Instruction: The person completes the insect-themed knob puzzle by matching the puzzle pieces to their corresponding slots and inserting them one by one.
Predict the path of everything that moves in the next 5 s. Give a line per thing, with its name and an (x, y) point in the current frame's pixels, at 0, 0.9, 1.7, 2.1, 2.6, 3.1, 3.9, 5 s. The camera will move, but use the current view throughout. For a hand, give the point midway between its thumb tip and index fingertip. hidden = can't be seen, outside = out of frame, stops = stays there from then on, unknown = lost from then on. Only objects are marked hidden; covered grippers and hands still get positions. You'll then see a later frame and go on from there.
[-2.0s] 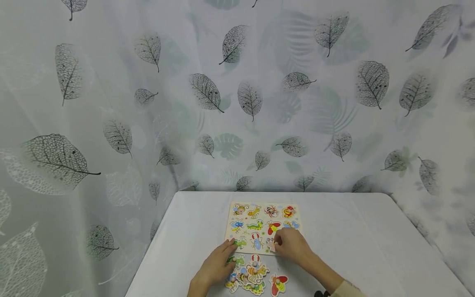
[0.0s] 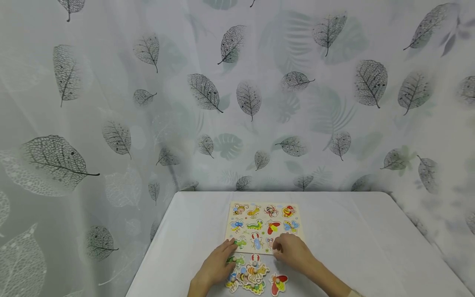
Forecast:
red-winged firefly puzzle piece: (279, 284) (276, 286) (276, 286) (277, 285) (277, 263) (275, 247) (273, 234) (271, 228)
right hand: (276, 253) (279, 285) (279, 285) (279, 283) (280, 261) (277, 245) (275, 230) (274, 226)

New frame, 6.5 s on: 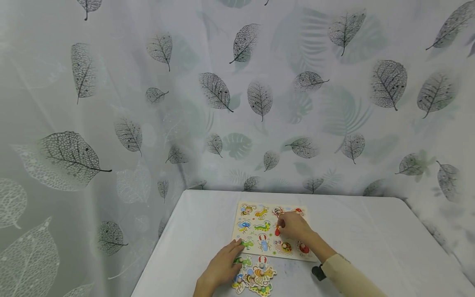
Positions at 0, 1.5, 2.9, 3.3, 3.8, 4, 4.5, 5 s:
right hand: (282, 229) (305, 251) stops

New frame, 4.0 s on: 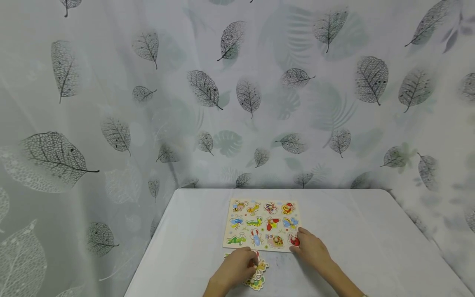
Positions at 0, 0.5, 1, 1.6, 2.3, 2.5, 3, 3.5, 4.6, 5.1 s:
yellow ant puzzle piece: (260, 266) (262, 267) (258, 259) (249, 222) (253, 209) (254, 208) stops
left hand: (258, 269) (260, 271) (257, 260) (248, 225) (251, 211) (253, 210) stops

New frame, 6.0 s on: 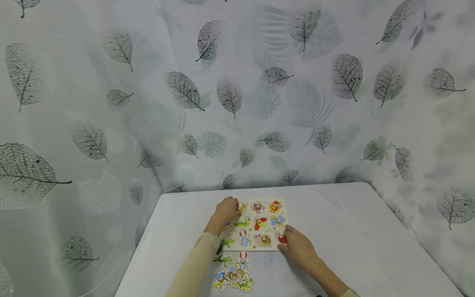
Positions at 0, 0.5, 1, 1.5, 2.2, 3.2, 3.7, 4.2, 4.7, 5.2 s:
bee puzzle piece: (237, 275) (237, 275) (237, 275) (237, 275) (237, 275) (239, 275) (239, 275) (239, 274) (239, 269) (236, 252)
left hand: (241, 212) (241, 211) (246, 229) (242, 247) (240, 272) (240, 277) (240, 276) (240, 276) (237, 270) (235, 253)

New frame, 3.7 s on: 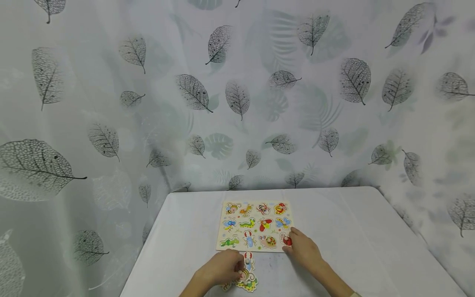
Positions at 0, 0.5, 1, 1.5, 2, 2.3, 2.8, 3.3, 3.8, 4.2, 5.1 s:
bee puzzle piece: (243, 275) (244, 274) (243, 269) (241, 252) (237, 238) (235, 231) (235, 223) (233, 217) (231, 213) (232, 210) (234, 209)
left hand: (244, 275) (245, 275) (242, 269) (240, 253) (237, 238) (235, 233) (235, 226) (233, 219) (231, 215) (231, 212) (233, 209)

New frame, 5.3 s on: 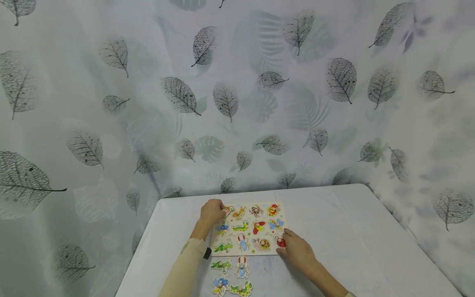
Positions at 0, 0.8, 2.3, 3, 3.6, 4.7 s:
left hand: (226, 212) (226, 213) (226, 213) (229, 222) (228, 249) (223, 264)

